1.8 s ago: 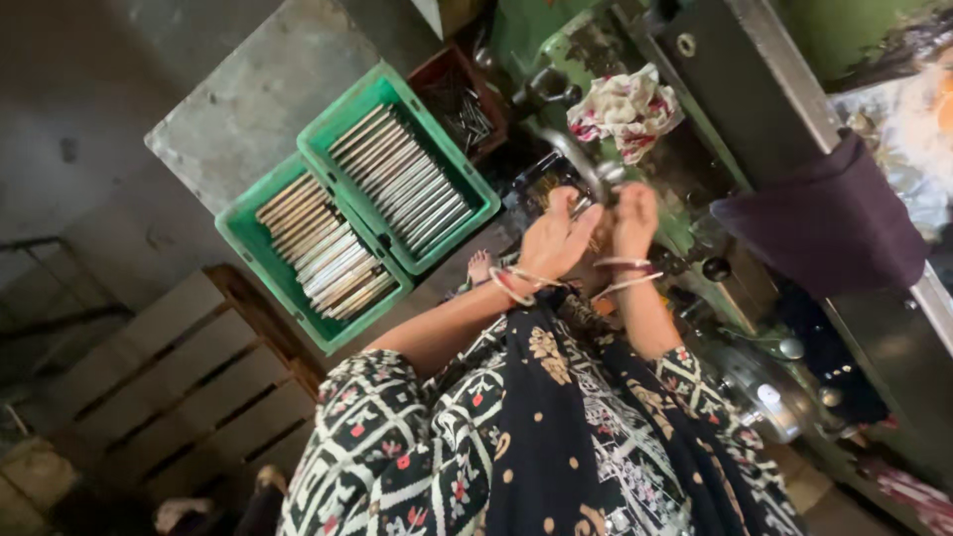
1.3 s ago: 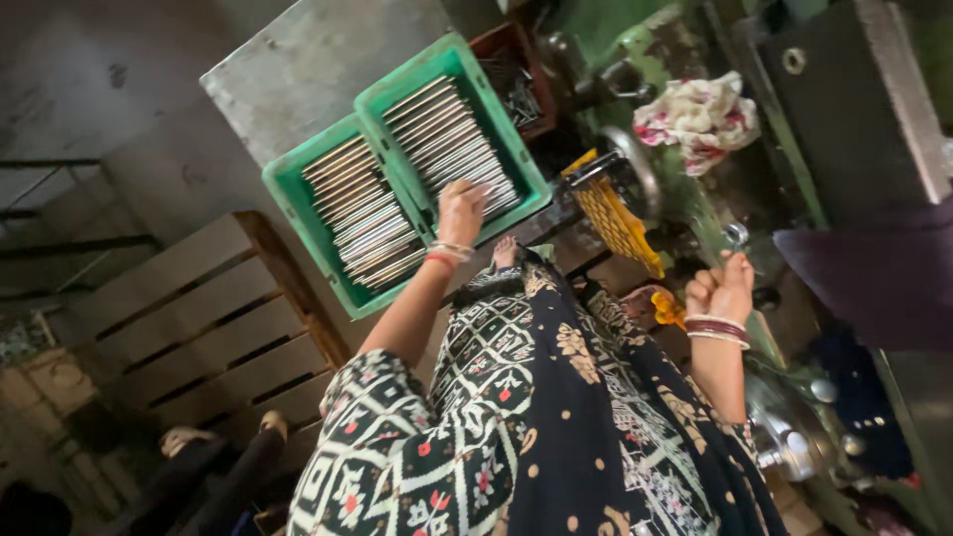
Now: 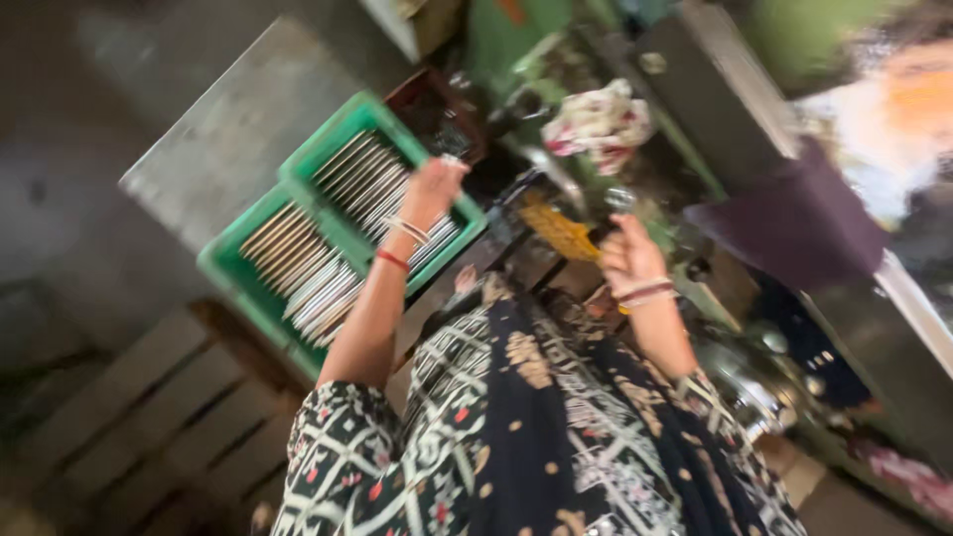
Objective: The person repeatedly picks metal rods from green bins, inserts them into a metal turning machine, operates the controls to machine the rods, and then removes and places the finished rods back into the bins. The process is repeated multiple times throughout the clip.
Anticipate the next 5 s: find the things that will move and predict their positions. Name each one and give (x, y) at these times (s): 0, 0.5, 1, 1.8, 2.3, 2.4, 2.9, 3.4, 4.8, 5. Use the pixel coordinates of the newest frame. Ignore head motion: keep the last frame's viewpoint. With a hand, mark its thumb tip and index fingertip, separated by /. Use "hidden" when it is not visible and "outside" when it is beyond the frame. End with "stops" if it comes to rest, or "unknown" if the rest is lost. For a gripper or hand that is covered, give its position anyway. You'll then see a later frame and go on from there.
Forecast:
steel rod: (444, 167) (546, 218) (559, 192) (568, 178) (681, 190) (707, 201) (834, 237) outside outside outside
small metal ring clamp (drive dog): (619, 201) (579, 165) (590, 206) (571, 178) (683, 188) (709, 199) (838, 236) hidden hidden hidden
left hand: (447, 168)/(454, 154) (573, 184)/(580, 162) (616, 223)/(602, 206) (604, 179)/(566, 183) (723, 186)/(680, 189) (752, 196)/(707, 198) (886, 234)/(845, 231) outside outside outside
right hand: (624, 213)/(618, 216) (605, 181)/(599, 181) (605, 214)/(597, 249) (778, 320)/(770, 319) outside outside outside outside outside outside

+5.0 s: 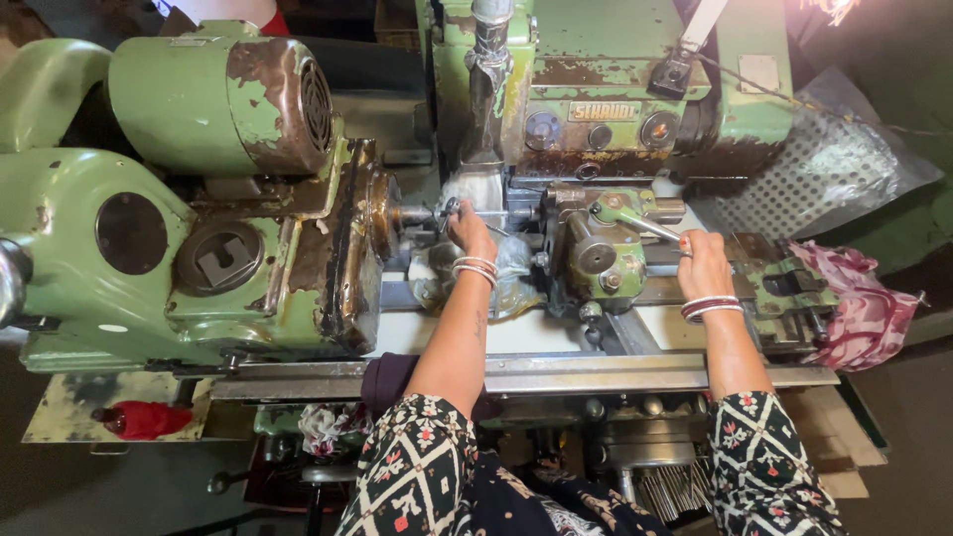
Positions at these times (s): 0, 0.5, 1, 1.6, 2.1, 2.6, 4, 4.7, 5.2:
steel rod: (488, 225) (485, 227) (474, 212) (466, 218) (473, 214) (473, 217) (450, 229) hidden hidden
steel rod: (485, 211) (486, 213) (481, 224) (476, 236) (475, 233) (471, 235) (213, 380) outside outside
small metal ring clamp (drive dog): hidden hidden (440, 205) (437, 216) (438, 215) (434, 218) (399, 234) hidden hidden
small metal ring clamp (drive dog): (453, 207) (452, 208) hidden hidden hidden hidden (202, 375) (265, 498) (254, 514)
left hand: (457, 186)/(465, 196) (458, 187)/(465, 196) (442, 183)/(447, 187) (438, 188)/(448, 191) (438, 188)/(445, 192) (434, 191)/(446, 193) (228, 386)/(224, 377) (262, 522)/(232, 509) (261, 512)/(237, 511)
right hand: (686, 246)/(683, 234) (684, 248)/(681, 235) (676, 255)/(676, 250) (687, 234)/(683, 235) (683, 235)/(684, 233) (671, 261)/(674, 254) (621, 406)/(611, 389) (280, 473)/(287, 482) (255, 509)/(251, 517)

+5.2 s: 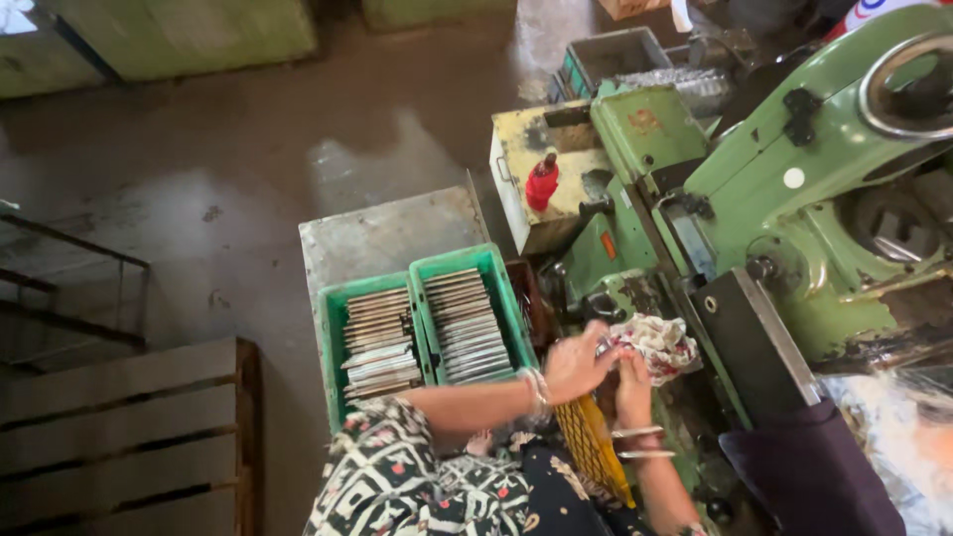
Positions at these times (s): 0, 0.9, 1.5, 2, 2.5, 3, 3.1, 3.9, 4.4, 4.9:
steel rod: (587, 348) (469, 331) hidden hidden hidden hidden hidden hidden hidden hidden
steel rod: hidden hidden hidden hidden hidden hidden hidden (675, 429) (718, 464) outside
small metal ring clamp (drive dog): (612, 345) (706, 432) (666, 382) (659, 381) (651, 393) (658, 418) (653, 407) (691, 453) (688, 516) outside
left hand: (621, 353)/(608, 330) (472, 337)/(485, 325) (420, 359)/(399, 337) (415, 325)/(405, 318) unknown
right hand: (619, 346)/(611, 345) (717, 450)/(705, 453) (678, 387)/(663, 389) (674, 381)/(661, 383) (661, 413)/(651, 415) (666, 435)/(652, 433) (662, 426)/(649, 425) (701, 458)/(688, 462) (687, 509)/outside outside

